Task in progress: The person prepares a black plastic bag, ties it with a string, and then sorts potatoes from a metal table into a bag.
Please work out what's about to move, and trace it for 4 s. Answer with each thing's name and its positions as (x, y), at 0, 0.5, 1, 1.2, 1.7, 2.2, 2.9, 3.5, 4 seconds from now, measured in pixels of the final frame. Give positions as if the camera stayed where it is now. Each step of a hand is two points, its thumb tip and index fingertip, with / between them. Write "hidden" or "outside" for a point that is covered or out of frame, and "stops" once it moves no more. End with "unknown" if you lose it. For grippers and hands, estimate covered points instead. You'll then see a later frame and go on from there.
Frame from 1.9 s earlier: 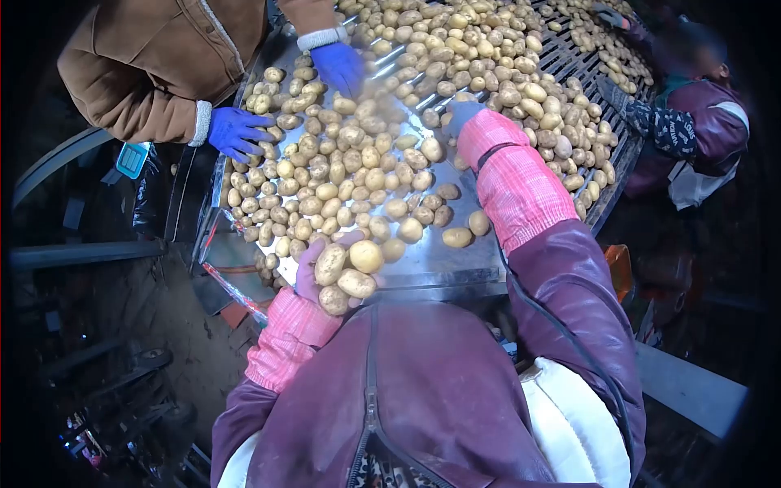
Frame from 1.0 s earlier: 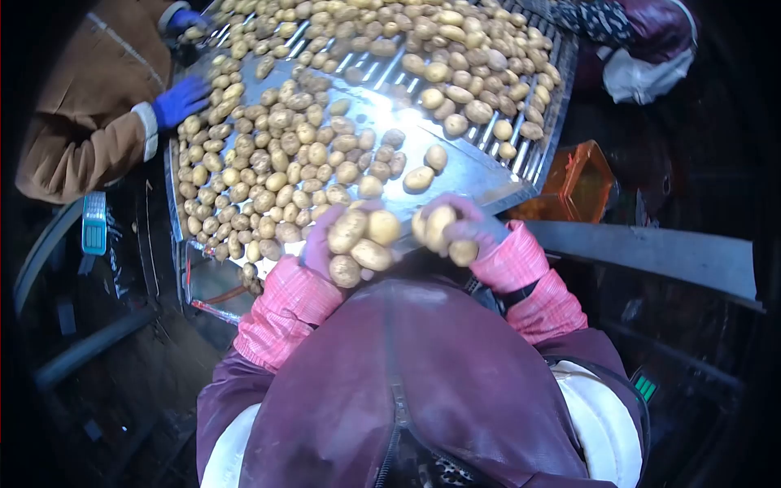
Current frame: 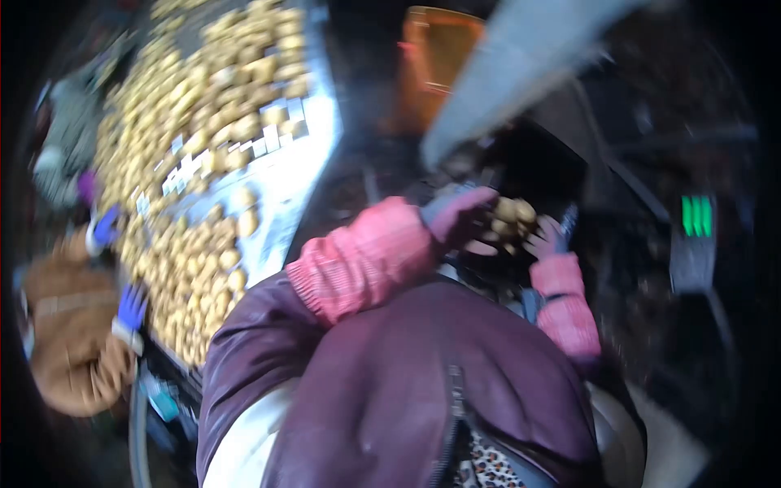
handful of potatoes: hidden hidden (221, 280) (225, 305) (206, 297) (194, 305) (191, 284) (188, 291) (185, 300)
left hand: (484, 195)/(497, 199) (312, 261)/(340, 261) (201, 293)/(219, 277) (207, 288)/(216, 275) (187, 284)/(201, 271) (174, 295)/(181, 282) (164, 284)/(183, 251) (168, 293)/(179, 262) (166, 300)/(173, 271)
right hand: (541, 220)/(538, 211) (271, 198)/(257, 183) (221, 248)/(204, 234) (236, 185)/(223, 172) (203, 187)/(195, 176) (235, 148)/(223, 130) (200, 167)/(193, 159) (181, 161)/(176, 154) (166, 164)/(160, 157)

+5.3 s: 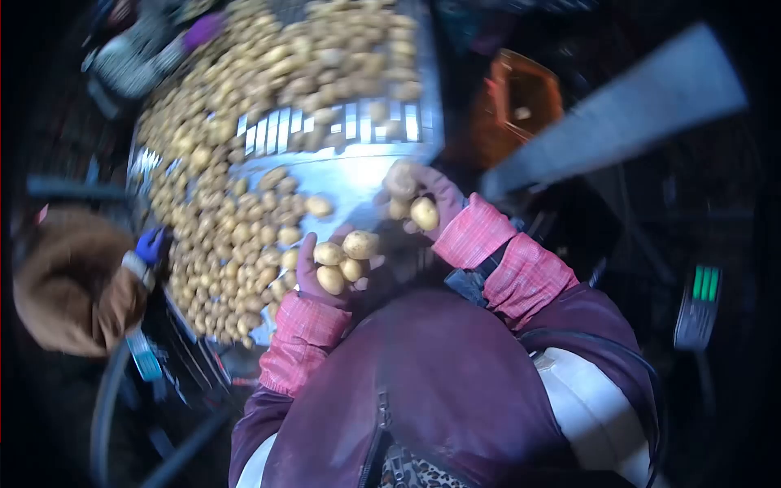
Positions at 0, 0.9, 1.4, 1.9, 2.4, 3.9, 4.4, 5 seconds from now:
oval yellow potato: hidden (592, 262) (569, 229) (369, 292) (243, 380) hidden hidden hidden
left hand: (307, 237)/(352, 226) (549, 227)/(555, 242) (478, 227)/(494, 238) (366, 269)/(379, 260) (226, 372)/(225, 363) (214, 327)/(212, 322) (255, 334)/(244, 324) (245, 333)/(242, 330)
right hand: (412, 167)/(388, 182) (601, 259)/(591, 254) (580, 220)/(564, 227) (413, 209)/(401, 202) (328, 200)/(319, 184) (275, 299)/(246, 295) (254, 234)/(232, 228) (237, 295)/(227, 296)

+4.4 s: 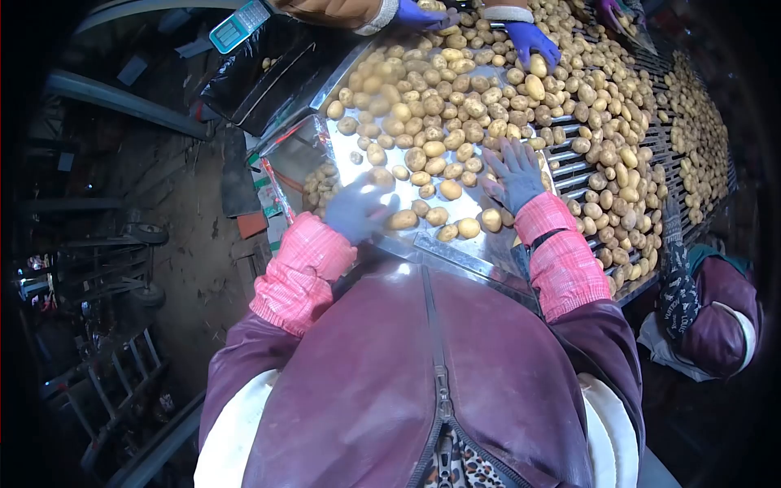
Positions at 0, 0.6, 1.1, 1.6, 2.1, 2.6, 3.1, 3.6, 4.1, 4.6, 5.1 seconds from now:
handful of potatoes: hidden hidden (353, 212) (360, 199) (348, 190) (351, 207) (340, 215) (347, 225) (355, 221) (378, 221) (369, 226)
left hand: (377, 207)/(383, 190) (386, 205)/(379, 193) (345, 190)/(360, 185) (346, 177)/(370, 169) (338, 180)/(349, 157) (344, 181)/(357, 171) (332, 189)/(349, 184) (333, 194)/(361, 196) (333, 183)/(381, 181) (353, 183)/(401, 189) (344, 186)/(390, 196)
right hand: (485, 180)/(487, 152) (415, 173)/(404, 155) (379, 169)/(384, 160) (373, 148)/(367, 151) (381, 172)/(361, 146) (401, 152)/(401, 119) (428, 223)/(412, 193) (437, 148)/(436, 132) (447, 161)/(449, 148) (481, 180)/(494, 157) (520, 249)/(546, 208)

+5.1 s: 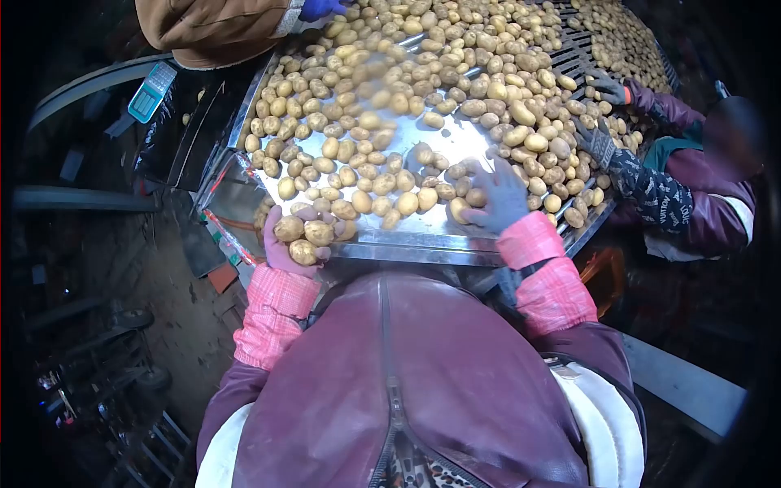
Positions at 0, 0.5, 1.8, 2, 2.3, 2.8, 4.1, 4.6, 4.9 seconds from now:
handful of potatoes: (305, 237) (298, 247) (462, 225) (543, 293) (529, 384) hidden hidden hidden hidden
left hand: (270, 207)/(315, 203) (269, 217)/(309, 221) (418, 218)/(430, 201) (406, 248)/(422, 237) (410, 255)/(426, 243) (352, 219)/(345, 184) (309, 102)/(290, 77) (362, 108)/(354, 100) (362, 104)/(344, 71)
right hand: (464, 210)/(475, 160) (396, 187)/(408, 140) (482, 201)/(459, 194) (538, 291)/(553, 272) (549, 380)/(548, 372) (557, 238)/(560, 225) (487, 218)/(487, 208) stops

